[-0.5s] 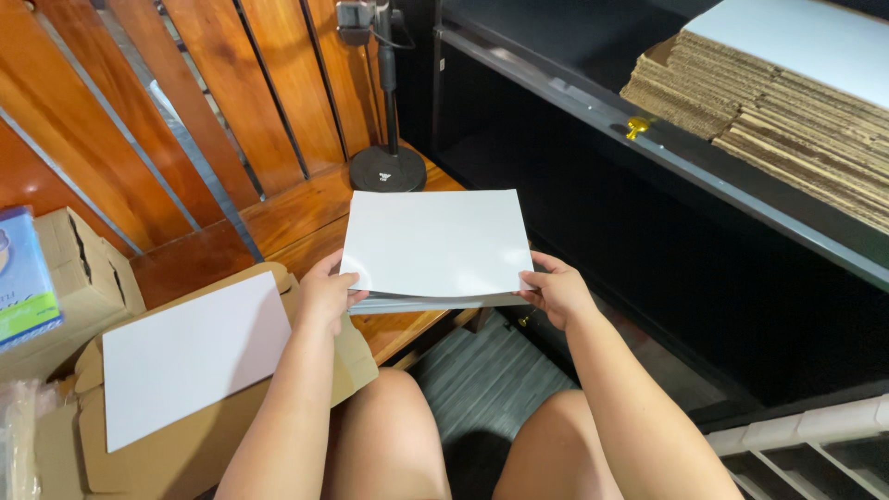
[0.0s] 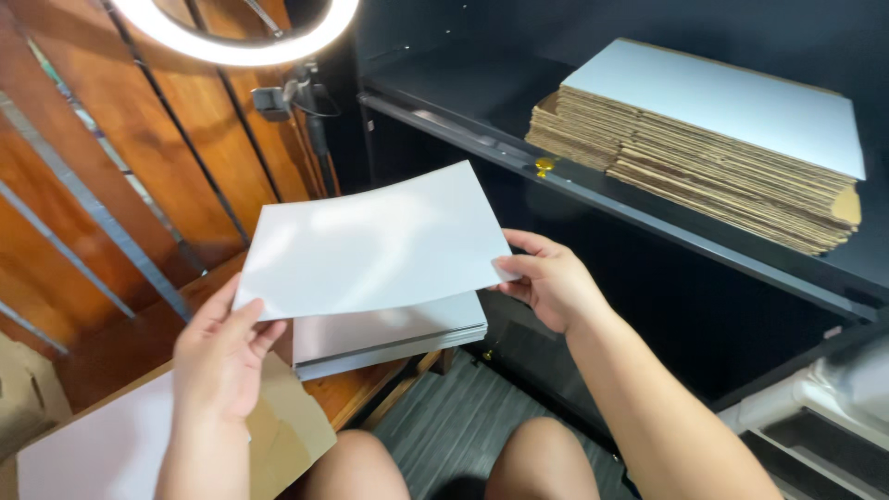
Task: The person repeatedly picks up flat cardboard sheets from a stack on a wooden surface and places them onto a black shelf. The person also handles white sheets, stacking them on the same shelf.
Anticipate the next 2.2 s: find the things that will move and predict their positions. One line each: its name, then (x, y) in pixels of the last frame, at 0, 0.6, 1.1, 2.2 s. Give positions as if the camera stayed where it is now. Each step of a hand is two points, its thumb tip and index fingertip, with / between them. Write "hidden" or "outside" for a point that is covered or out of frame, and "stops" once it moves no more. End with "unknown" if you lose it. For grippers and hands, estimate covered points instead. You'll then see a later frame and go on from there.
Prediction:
white glossy sheet: (375, 246) (565, 90) (725, 56) (721, 81)
left hand: (258, 303)/(246, 272) (425, 127)/(392, 93) (576, 55)/(548, 38) (581, 81)/(570, 70)
right hand: (498, 264)/(487, 235) (749, 141)/(733, 102) (882, 123)/outside (863, 121)/(872, 106)

